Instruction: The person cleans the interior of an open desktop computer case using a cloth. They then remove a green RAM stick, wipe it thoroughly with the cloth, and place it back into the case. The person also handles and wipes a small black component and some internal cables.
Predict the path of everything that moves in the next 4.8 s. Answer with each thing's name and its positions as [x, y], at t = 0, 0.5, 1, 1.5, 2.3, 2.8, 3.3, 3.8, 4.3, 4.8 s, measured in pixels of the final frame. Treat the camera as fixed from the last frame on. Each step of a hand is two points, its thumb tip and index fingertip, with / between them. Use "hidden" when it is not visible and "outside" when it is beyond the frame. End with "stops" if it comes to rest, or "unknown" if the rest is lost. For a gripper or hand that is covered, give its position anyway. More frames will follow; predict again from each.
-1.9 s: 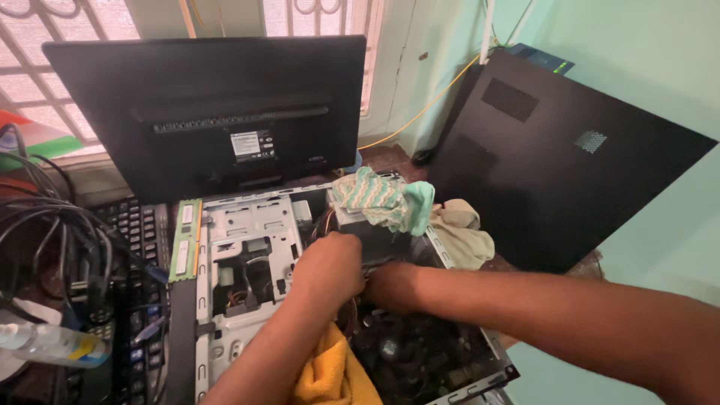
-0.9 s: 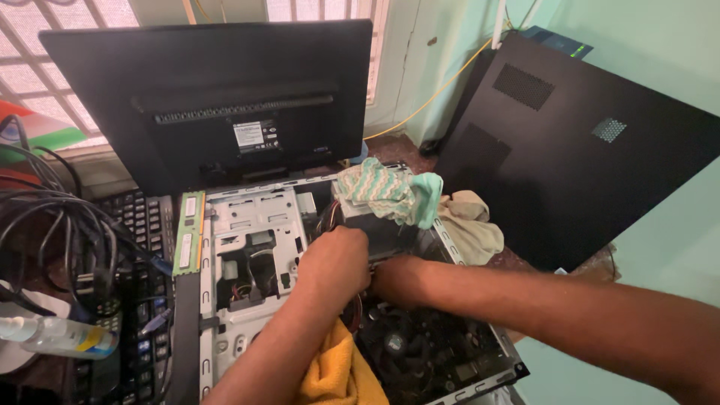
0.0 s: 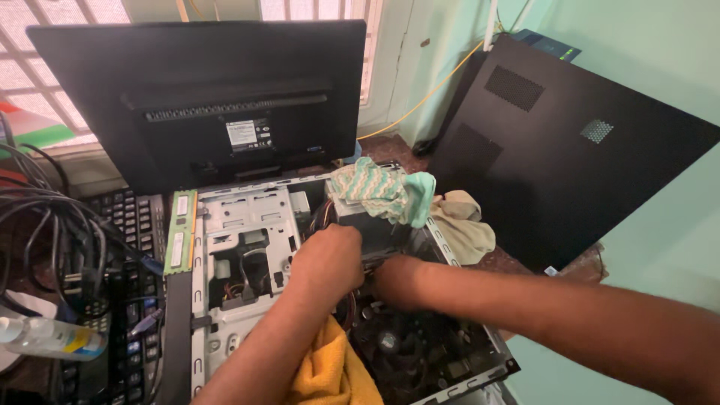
thin black and yellow power cable bundle: [369, 268] [378, 263] [386, 267] [380, 266] [386, 266] [375, 264] [376, 266] [370, 271] [374, 265] [370, 270]
left hand: [346, 265]/[345, 257] [362, 256]/[355, 253] [372, 266]/[354, 266] [367, 274]/[355, 274] [370, 273]/[353, 276] [369, 238]/[354, 240] [359, 245]/[362, 242] [358, 253]/[368, 244] [372, 263]/[369, 261] [365, 261]/[362, 261]
right hand: [393, 297]/[391, 296] [410, 293]/[399, 293] [419, 272]/[415, 269] [415, 277]/[411, 271] [476, 274]/[463, 272] [495, 358]/[483, 336] [409, 306]/[405, 302] [411, 320]/[400, 310] [403, 318]/[395, 308] [409, 315]/[402, 307]

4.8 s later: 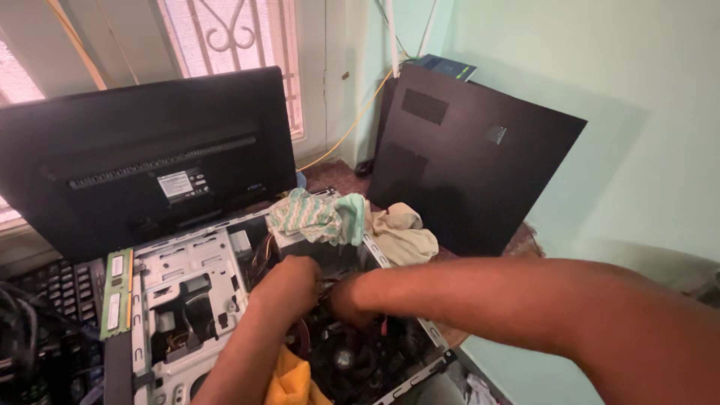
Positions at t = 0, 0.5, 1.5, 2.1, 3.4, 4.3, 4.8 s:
twisted yellow, red and black cable with red connector: [384, 325] [384, 325] [396, 305] [404, 301] [391, 302] [398, 293] [387, 291]
thin black and yellow power cable bundle: [325, 290] [325, 287] hidden [317, 293] [315, 293] [336, 275] [336, 275]
left hand: [315, 283]/[314, 284] [316, 285]/[316, 285] [364, 312]/[366, 285] [353, 337]/[354, 321] [355, 322]/[354, 315] [360, 347]/[361, 339] [363, 326]/[366, 326]
right hand: [370, 326]/[363, 319] [372, 325]/[366, 319] [382, 270]/[382, 272] [387, 267]/[389, 270] [391, 265]/[391, 275] [397, 258]/[397, 267] [407, 262]/[415, 276]

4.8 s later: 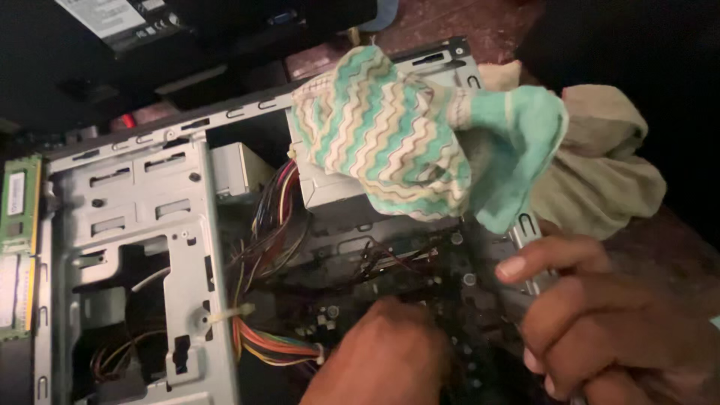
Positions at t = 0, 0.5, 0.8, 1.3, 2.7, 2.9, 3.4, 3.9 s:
left hand: [421, 365]/[425, 359] [411, 395]/[409, 355] [394, 369]/[399, 363] [412, 359]/[410, 347] [411, 368]/[414, 353] [413, 363]/[414, 357] [414, 361]/[414, 352] [417, 350]/[396, 334]
right hand: [553, 341]/[569, 383] [475, 333]/[475, 356] [505, 343]/[501, 375] [541, 366]/[528, 402] [532, 365]/[525, 398] [533, 368]/[525, 402] [539, 360]/[525, 384] [534, 363]/[520, 389]

